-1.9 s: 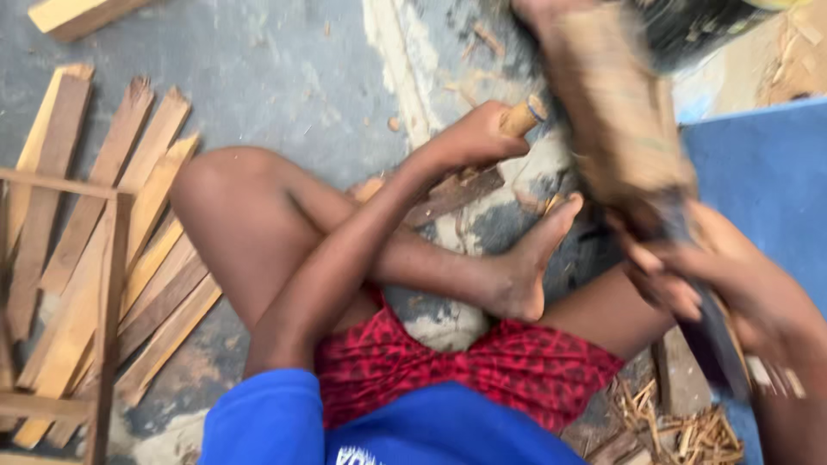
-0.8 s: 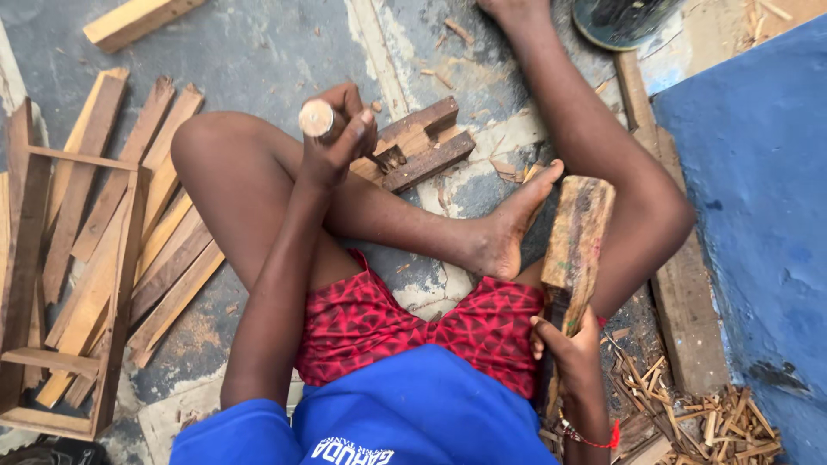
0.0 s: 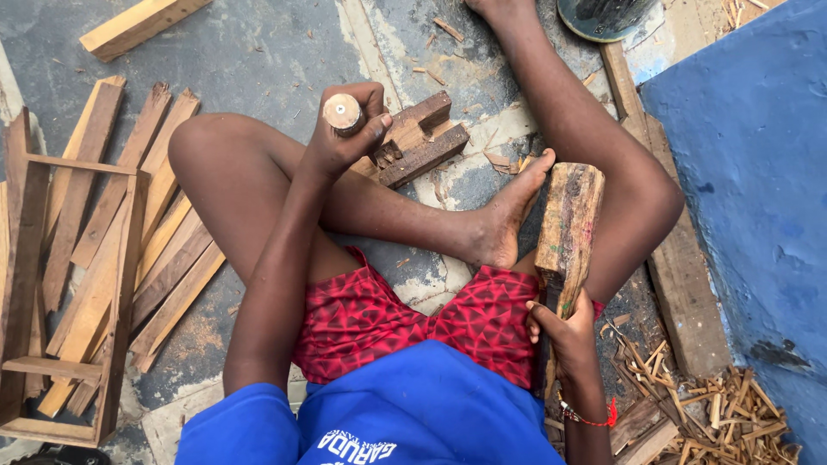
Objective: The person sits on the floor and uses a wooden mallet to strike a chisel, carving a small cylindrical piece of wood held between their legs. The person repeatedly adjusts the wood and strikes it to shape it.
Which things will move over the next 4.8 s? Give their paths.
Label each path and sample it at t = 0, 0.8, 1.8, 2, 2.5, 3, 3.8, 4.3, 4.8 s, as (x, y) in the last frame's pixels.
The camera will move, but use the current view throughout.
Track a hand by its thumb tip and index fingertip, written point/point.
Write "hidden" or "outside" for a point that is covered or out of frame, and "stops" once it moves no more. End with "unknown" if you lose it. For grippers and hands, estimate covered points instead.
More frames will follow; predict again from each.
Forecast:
wooden mallet: (563, 262) (561, 257) (578, 234) (738, 252) (537, 176) (623, 112) (496, 160) (519, 237) (495, 220)
wooden-handled chisel: (357, 132) (382, 132) (402, 116) (420, 119) (412, 120) (410, 102) (402, 110) (352, 36) (354, 91)
left hand: (388, 117)/(359, 130) (415, 125)/(387, 132) (447, 118)/(424, 115) (466, 122)/(444, 114) (451, 117)/(447, 109) (447, 114)/(437, 108) (438, 122)/(435, 110) (351, 0)/(352, 35) (384, 79)/(354, 95)
right hand: (532, 303)/(546, 284) (531, 300)/(547, 279) (536, 293)/(563, 264) (643, 274)/(723, 218) (518, 283)/(530, 236) (495, 239)/(513, 216) (492, 271)/(497, 242) (485, 290)/(500, 285) (470, 275)/(483, 271)

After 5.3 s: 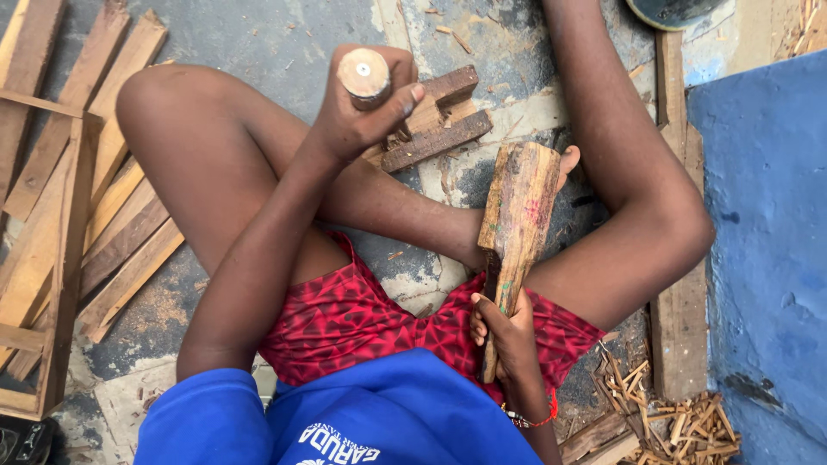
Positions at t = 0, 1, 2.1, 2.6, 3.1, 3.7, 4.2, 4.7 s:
wooden mallet: (514, 243) (464, 251) (493, 303) (553, 273) (554, 261) (540, 250) (543, 238) (504, 227)
wooden-handled chisel: (381, 101) hidden (442, 105) outside (411, 58) (481, 205) (510, 281) (497, 300)
left hand: (420, 92)/(379, 109) (454, 130)/(446, 121) (484, 114)/(471, 99) outside (464, 62)/(442, 66) (497, 270)/(554, 229) (525, 348)/(578, 347) (444, 126)/outside
right hand: (477, 299)/(490, 292) (466, 377)/(476, 343) (432, 414)/(447, 364) (493, 334)/(499, 315) (503, 324)/(504, 304) (486, 300)/(502, 291) outside (478, 242)/(484, 209)

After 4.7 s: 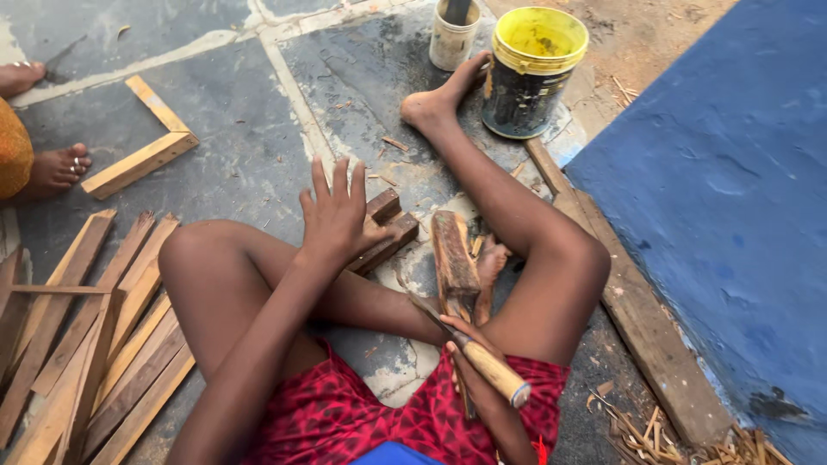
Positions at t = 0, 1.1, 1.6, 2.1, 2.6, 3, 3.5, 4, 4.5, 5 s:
wooden mallet: (457, 291) (488, 293) (487, 296) (488, 296) (490, 301) (491, 306) (500, 295) (491, 307) (489, 306) (623, 278)
wooden-handled chisel: (473, 351) (501, 344) (500, 351) (504, 349) (506, 354) (509, 361) (519, 344) (368, 211) (370, 218) (362, 224)
notched dark wooden block: (371, 232) (378, 219) (384, 235) (375, 227) (389, 245) (385, 260) stops
left hand: (397, 236)/(361, 162) (377, 250)/(370, 195) (380, 240)/(375, 209) (378, 252)/(383, 192) (383, 279)/(383, 221) (408, 295)/(410, 245) (526, 375)/(529, 345) (402, 213)/(399, 208) (410, 216)/(396, 214) (402, 214)/(386, 220)
right hand: (442, 306)/(440, 283) (473, 337)/(469, 317) (474, 344)/(471, 324) (478, 344)/(474, 324) (478, 348)/(475, 328) (483, 359)/(478, 339) (504, 371)/(506, 357) (491, 356)/(513, 311) (488, 356)/(511, 312) (556, 381)/(620, 355)

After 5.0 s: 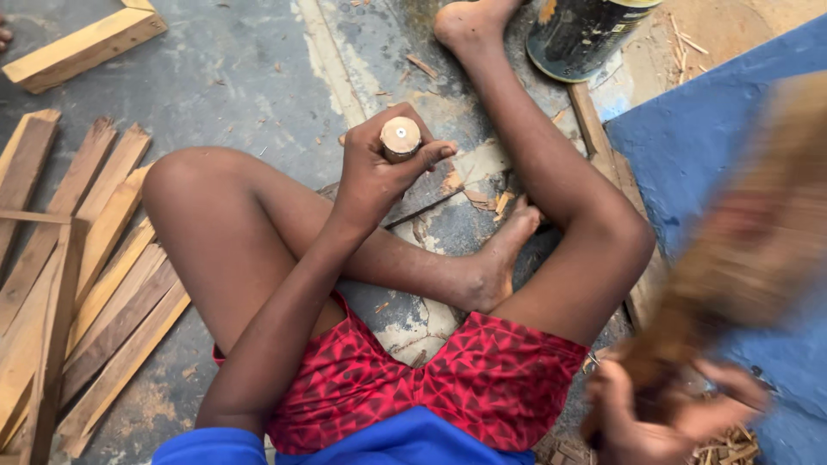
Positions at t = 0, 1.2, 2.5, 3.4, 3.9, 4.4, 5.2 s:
wooden mallet: (717, 265) (490, 227) (802, 241) (571, 189) (503, 200) (613, 250) (593, 240)
wooden-handled chisel: (398, 152) hidden (436, 137) (437, 140) (437, 139) (382, 89) (380, 104)
left hand: (454, 147)/(430, 150) (476, 158)/(482, 131) (487, 148)/(465, 145) (478, 148)/(471, 141) (481, 156)/(482, 137) (409, 53)/(392, 49) (414, 83)/(404, 105)
right hand: (607, 361)/(694, 348) (461, 318)/(495, 252) (714, 236)/(738, 216) (541, 281)/(550, 277) (485, 297)/(497, 290) (571, 319)/(586, 307) (558, 298)/(572, 291)

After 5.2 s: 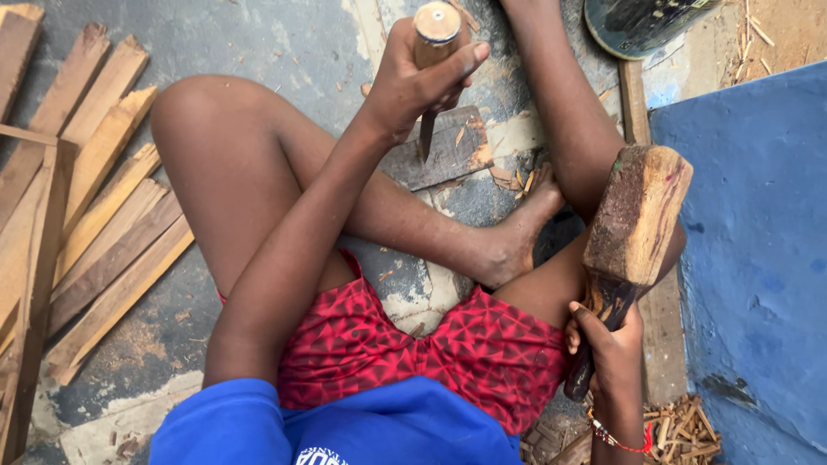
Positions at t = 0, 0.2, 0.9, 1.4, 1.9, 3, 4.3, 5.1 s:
wooden mallet: (624, 252) (622, 252) (620, 252) (623, 244) (678, 194) outside (651, 272) (610, 271)
wooden-handled chisel: (433, 71) (437, 71) (462, 89) (471, 91) (473, 99) (484, 118) (484, 108) (375, 55)
left hand: (481, 52)/(461, 76) (489, 53)/(469, 73) (523, 85)/(499, 92) (529, 92)/(508, 101) (526, 105)/(505, 107) (531, 125)/(514, 120) (538, 118)/(510, 114) outside/(364, 16)
right hand: (575, 305)/(590, 299) (572, 303)/(591, 297) (571, 306)/(589, 296) (574, 301)/(591, 298) (572, 292)/(597, 285) outside (596, 356)/(617, 336) (564, 331)/(589, 308)

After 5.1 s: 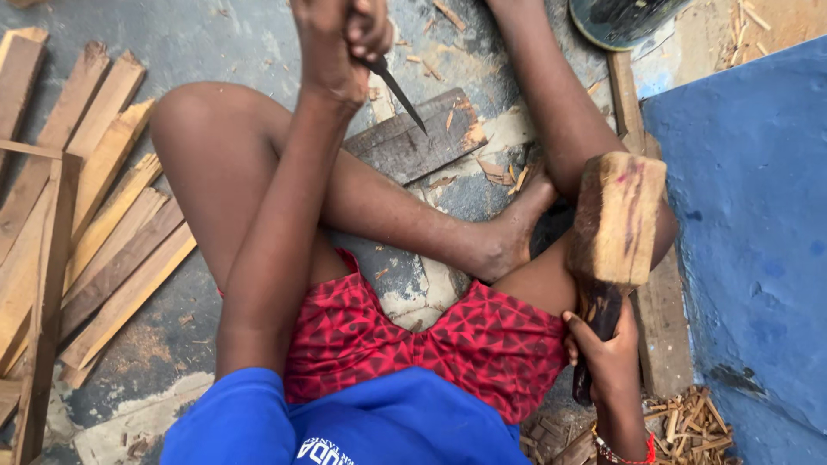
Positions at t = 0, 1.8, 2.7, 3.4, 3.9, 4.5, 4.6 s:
wooden mallet: (610, 256) (747, 317) (552, 138) (595, 256) (590, 248) stops
wooden-handled chisel: (368, 54) hidden (471, 70) (483, 70) (381, 30) (417, 48) (411, 50)
right hand: (566, 316)/(591, 293) (707, 312)/(723, 322) (543, 255)/(555, 240) (549, 319)/(566, 307) (552, 314)/(571, 291) stops

